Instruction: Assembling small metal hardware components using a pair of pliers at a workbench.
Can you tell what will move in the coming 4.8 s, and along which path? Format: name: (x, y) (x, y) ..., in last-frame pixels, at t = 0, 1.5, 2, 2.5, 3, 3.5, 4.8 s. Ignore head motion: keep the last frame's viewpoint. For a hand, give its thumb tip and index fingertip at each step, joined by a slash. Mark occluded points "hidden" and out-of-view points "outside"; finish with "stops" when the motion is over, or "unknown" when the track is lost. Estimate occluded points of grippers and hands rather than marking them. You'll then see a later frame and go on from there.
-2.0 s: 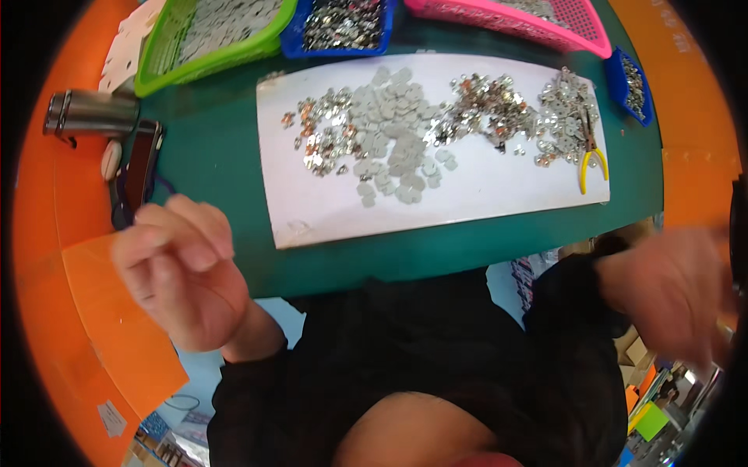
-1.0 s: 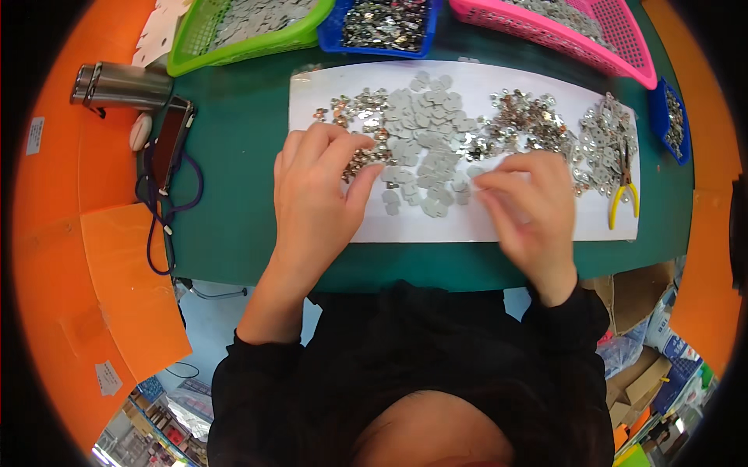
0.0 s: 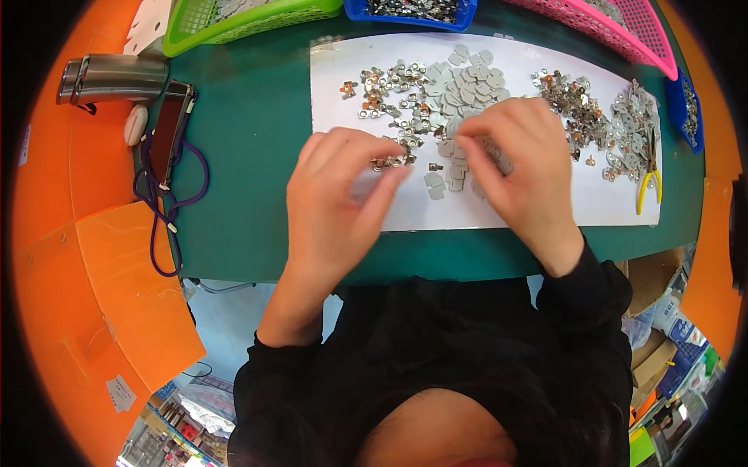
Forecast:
small grey flat plate: hidden (467, 216) (461, 217) (468, 213) (467, 234) (450, 219) hidden
small shiny metal clip: hidden (473, 205) (462, 212) (475, 194) (474, 223) (463, 213) hidden
left hand: (402, 175)/(395, 152) (461, 220)/(453, 180) (449, 211)/(449, 196) (448, 221)/(454, 215) (446, 241)/(448, 242) (450, 223)/(446, 199) (389, 159)/(411, 137)
right hand: (476, 139)/(477, 130) (473, 194)/(476, 193) (475, 208)/(476, 202) (477, 191)/(479, 193) (478, 218)/(485, 220) (479, 221)/(481, 206) (561, 289)/(598, 274)

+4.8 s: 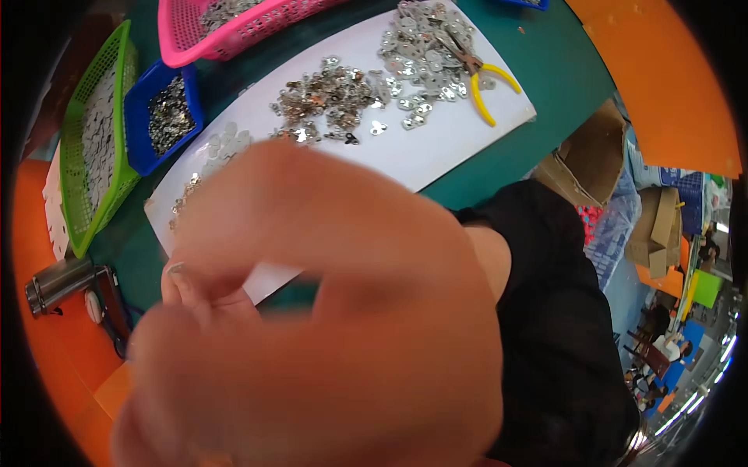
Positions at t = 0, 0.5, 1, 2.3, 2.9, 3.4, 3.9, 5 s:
yellow-handled pliers: (476, 69) (478, 72) (493, 58) (297, 230) (297, 233) (300, 227) (307, 246) (305, 226)
small grey flat plate: hidden (216, 244) (240, 236) (234, 261) (241, 264) (220, 259) (234, 268) (256, 257)
small shiny metal clip: hidden hidden (253, 236) (242, 262) (244, 268) (230, 256) (240, 264) (265, 262)
left hand: (193, 275)/(199, 251) (205, 251)/(208, 230) (235, 241)/(235, 224) (233, 271)/(225, 254) (237, 270)/(228, 260) (220, 266)/(217, 254) (236, 273)/(227, 266) (250, 261)/(256, 248)
right hand: (292, 318)/(281, 301) (462, 97)/(490, 77) (483, 74)/(491, 75) (310, 247)/(301, 222) (310, 251)/(301, 225) (302, 238)/(302, 225) (293, 225)/(308, 245) (310, 231)/(309, 221)

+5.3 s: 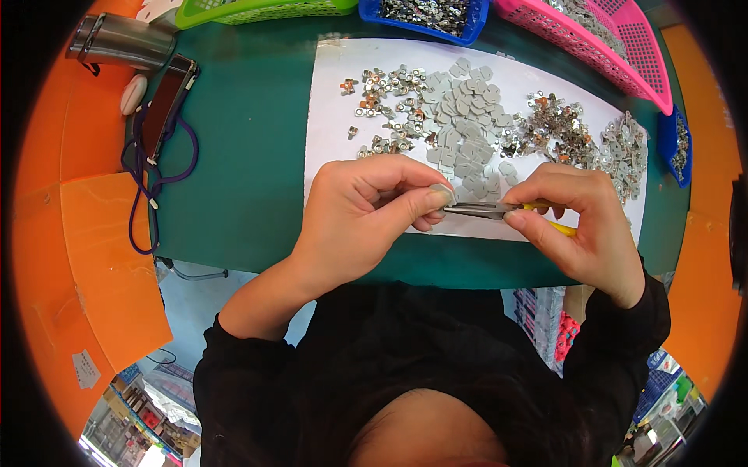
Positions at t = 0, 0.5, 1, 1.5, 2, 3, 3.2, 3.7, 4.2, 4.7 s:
yellow-handled pliers: (515, 211) (496, 227) (564, 165) (544, 153) (533, 167) (544, 161) (541, 188) (517, 191) (517, 200) (522, 205)
small grey flat plate: (442, 195) (424, 215) (391, 199) (462, 194) (458, 175) (489, 199) (495, 193) (481, 205) (472, 209) (454, 197)
small shiny metal clip: (449, 205) (432, 218) (397, 206) (466, 200) (463, 182) (491, 206) (499, 199) (485, 213) hidden hidden
small shiny metal clip: hidden hidden hidden hidden hidden hidden (506, 179) (480, 187) (476, 204) (458, 192)
left hand: (440, 196)/(445, 189) (420, 214)/(427, 202) (374, 192)/(383, 181) (449, 185)/(462, 181) (439, 163)/(455, 166) (477, 188)/(487, 187) (482, 181)/(494, 175) (470, 208)/(463, 161) (459, 211)/(471, 189) (436, 196)/(446, 177)
right hand: (518, 219)/(519, 208) (498, 236)/(499, 214) (548, 164)/(552, 146) (531, 154)/(543, 142) (531, 166)/(540, 152) (535, 163)/(546, 151) (520, 178)/(533, 168) (495, 193)/(507, 179) (483, 216)/(486, 197) (503, 217)/(521, 181)

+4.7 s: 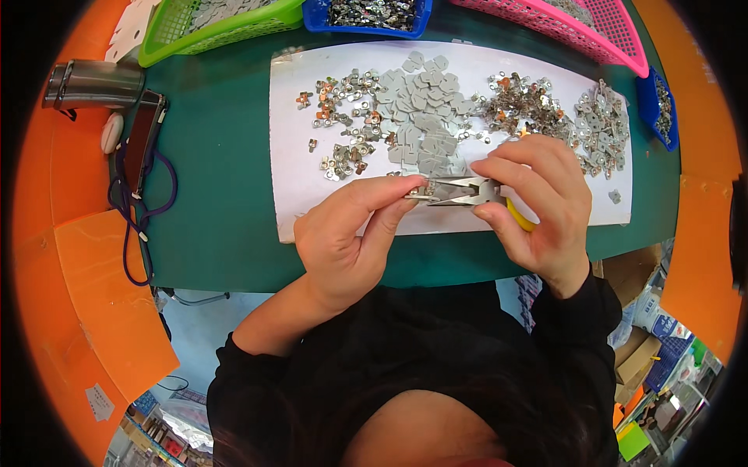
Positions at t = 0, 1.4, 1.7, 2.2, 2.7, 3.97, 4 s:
yellow-handled pliers: (493, 193) (475, 227) (467, 231) (483, 221) (483, 215) (481, 222) (482, 224)
small grey flat plate: (420, 195) hidden hidden (414, 231) stops
left hand: (402, 195)/(408, 175) (402, 208)/(400, 207) (396, 217)/(394, 217) (404, 218)/(403, 221) (406, 217)/(404, 219) stops
right hand: (476, 208)/(488, 168) (473, 217)/(471, 249) (468, 236)/(468, 246) (482, 226)/(494, 212) (489, 224)/(496, 208) (481, 224)/(489, 225) (481, 226)/(488, 224)

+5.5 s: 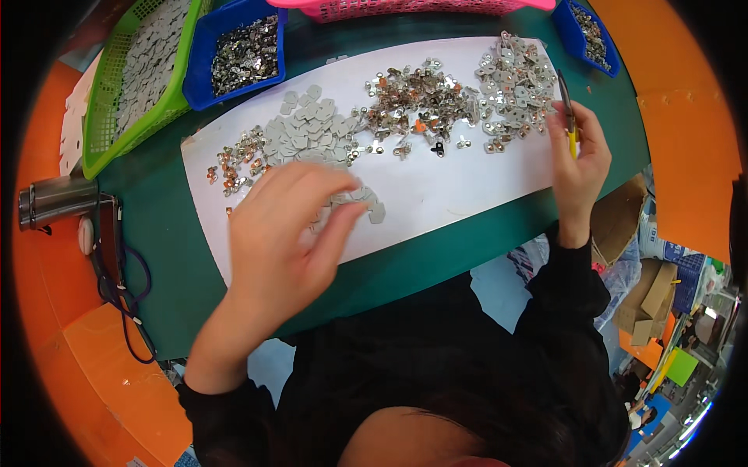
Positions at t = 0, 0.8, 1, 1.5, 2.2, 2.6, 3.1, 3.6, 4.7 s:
yellow-handled pliers: (570, 123) (528, 93) (523, 92) (504, 96) (565, 115) (502, 91) (513, 70) (529, 65) (464, 63)
pile of shiny metal clips: (415, 105) (415, 105) (415, 105) (369, 81) (382, 91) (387, 153) (392, 134) (400, 149) (333, 151)
pile of grey plates with metal clips: (513, 89) (513, 89) (513, 89) (513, 89) (531, 63) (539, 70) (546, 66) (537, 74) (501, 86)
left hand: (347, 200)/(343, 184) (446, 132)/(447, 109) (462, 125)/(464, 97) (455, 112)/(465, 83) (424, 140)/(427, 129) (434, 117)/(446, 76) (412, 108)/(412, 68) (406, 142)/(408, 115) (264, 242)/(249, 226)
right hand: (546, 118)/(554, 104) (515, 99)/(524, 79) (505, 95)/(517, 73) (494, 103)/(504, 80) (543, 114)/(533, 91) (501, 97)/(472, 84) (504, 78)/(481, 60) (525, 68)/(513, 48) (466, 72)/(427, 54)

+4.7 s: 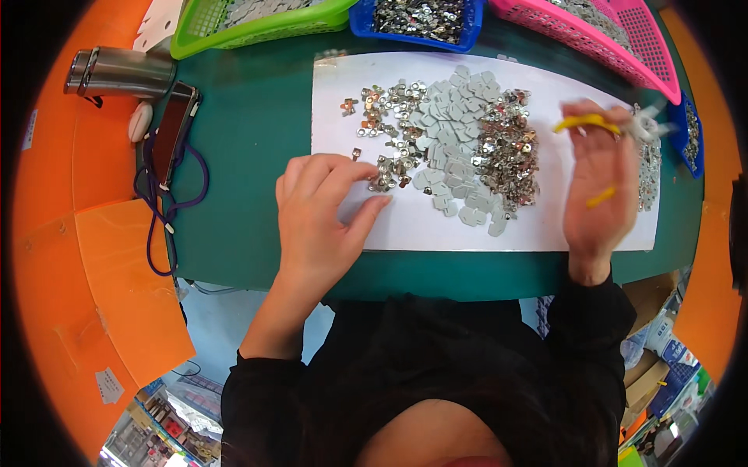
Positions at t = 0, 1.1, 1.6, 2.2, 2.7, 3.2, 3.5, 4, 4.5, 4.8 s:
yellow-handled pliers: (625, 131) (576, 209) (549, 225) (524, 214) (554, 189) (544, 181) (535, 178) (541, 170) (538, 187) (552, 233)
small grey flat plate: hidden hidden (433, 197) (459, 221) (492, 224) (490, 189) (482, 174) (492, 176) (487, 198) (484, 211)
small shiny metal clip: hidden hidden hidden hidden (515, 190) (504, 172) (498, 168) (504, 159) hidden hidden
left hand: (375, 197)/(371, 174) (425, 187)/(422, 173) (431, 203)/(435, 176) (452, 231)/(459, 210) (477, 223)/(483, 202) (478, 199)/(487, 163) (485, 185)/(496, 156) (490, 175)/(498, 156) (481, 171)/(489, 156) (490, 198)/(495, 191)
right hand: (624, 138)/(602, 106) (551, 189)/(551, 173) (535, 224)/(539, 206) (523, 216)/(522, 194) (520, 194)/(530, 185) (517, 175)/(522, 169) (513, 175)/(521, 165) (518, 168)/(524, 156) (511, 183)/(523, 159) (541, 202)/(544, 192)

